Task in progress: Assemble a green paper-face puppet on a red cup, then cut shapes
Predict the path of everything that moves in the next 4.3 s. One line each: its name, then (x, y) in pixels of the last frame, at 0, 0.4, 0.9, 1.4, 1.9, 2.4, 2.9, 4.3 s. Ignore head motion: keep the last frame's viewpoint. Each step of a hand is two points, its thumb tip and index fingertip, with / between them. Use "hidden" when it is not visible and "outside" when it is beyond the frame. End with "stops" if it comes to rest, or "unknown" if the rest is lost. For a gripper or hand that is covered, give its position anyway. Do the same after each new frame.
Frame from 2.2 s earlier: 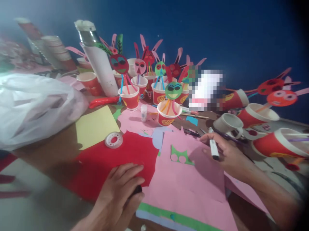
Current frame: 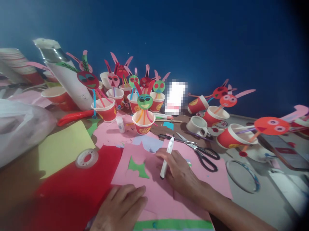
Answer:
white marker with black end: (167, 159) (180, 147) (175, 153) (175, 156) (172, 154) (184, 151) (199, 152) (200, 154)
pink paper sheet with cutout: (149, 180) (143, 176) (144, 175) (146, 175) (142, 175) (154, 166) (168, 164) (168, 170)
left hand: (138, 209)/(144, 200) (134, 207)/(142, 194) (126, 201)/(138, 194) (112, 186)/(117, 176) (109, 176)/(110, 165) (106, 184)/(111, 169) (109, 206)/(108, 172) (107, 188)/(122, 178)
right hand: (166, 164)/(156, 156) (175, 149)/(169, 143) (170, 159)/(167, 156) (172, 159)/(167, 158) (164, 159)/(165, 156) (173, 157)/(173, 150) (188, 155)/(190, 150) (191, 158)/(191, 153)

